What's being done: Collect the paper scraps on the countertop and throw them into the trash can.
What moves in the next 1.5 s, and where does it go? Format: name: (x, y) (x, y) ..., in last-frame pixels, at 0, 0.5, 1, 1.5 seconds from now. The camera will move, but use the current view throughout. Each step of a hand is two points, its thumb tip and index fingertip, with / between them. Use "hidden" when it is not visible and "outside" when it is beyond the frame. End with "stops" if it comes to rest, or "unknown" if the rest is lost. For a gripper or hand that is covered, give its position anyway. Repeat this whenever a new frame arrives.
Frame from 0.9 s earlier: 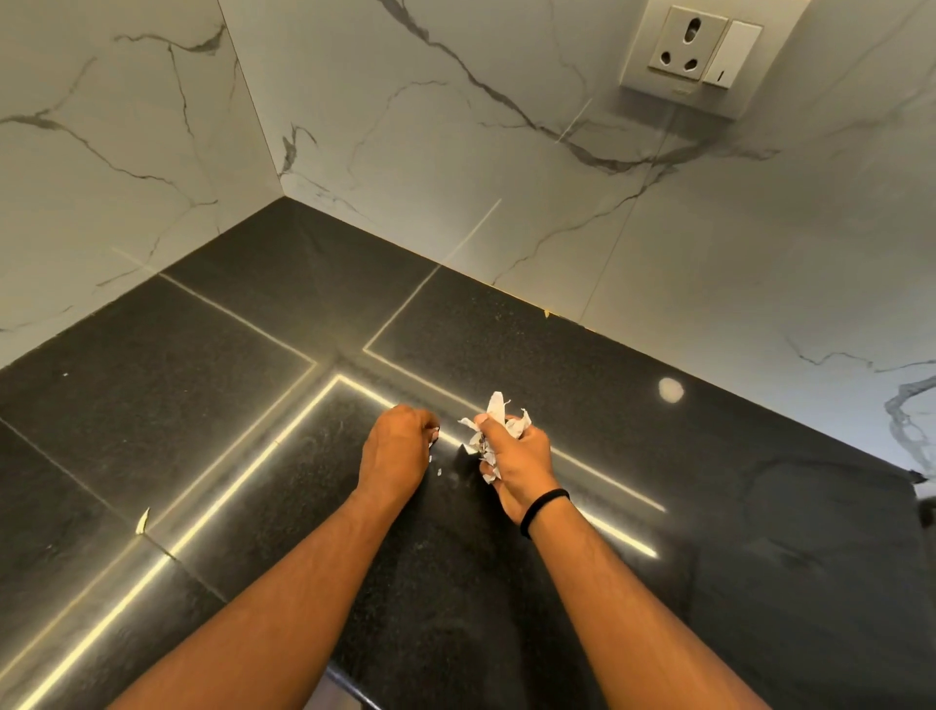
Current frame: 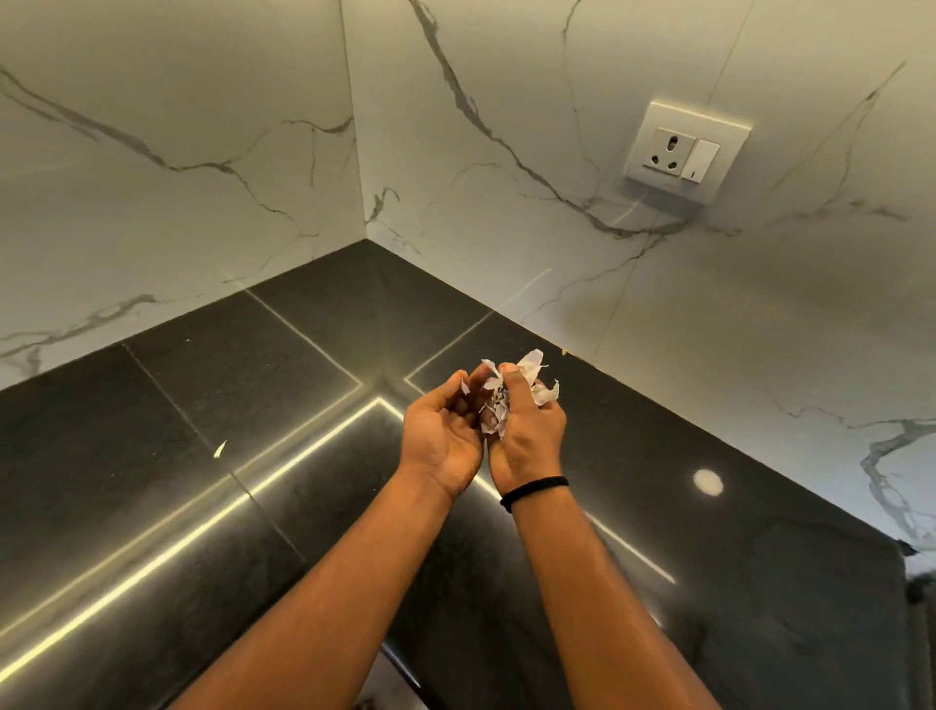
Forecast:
bunch of white paper scraps: (510, 394) (295, 456) outside outside
left hand: (466, 380)/(484, 376) (212, 444)/(239, 436) outside outside
right hand: (499, 369)/(495, 371) (276, 433)/(258, 439) outside outside

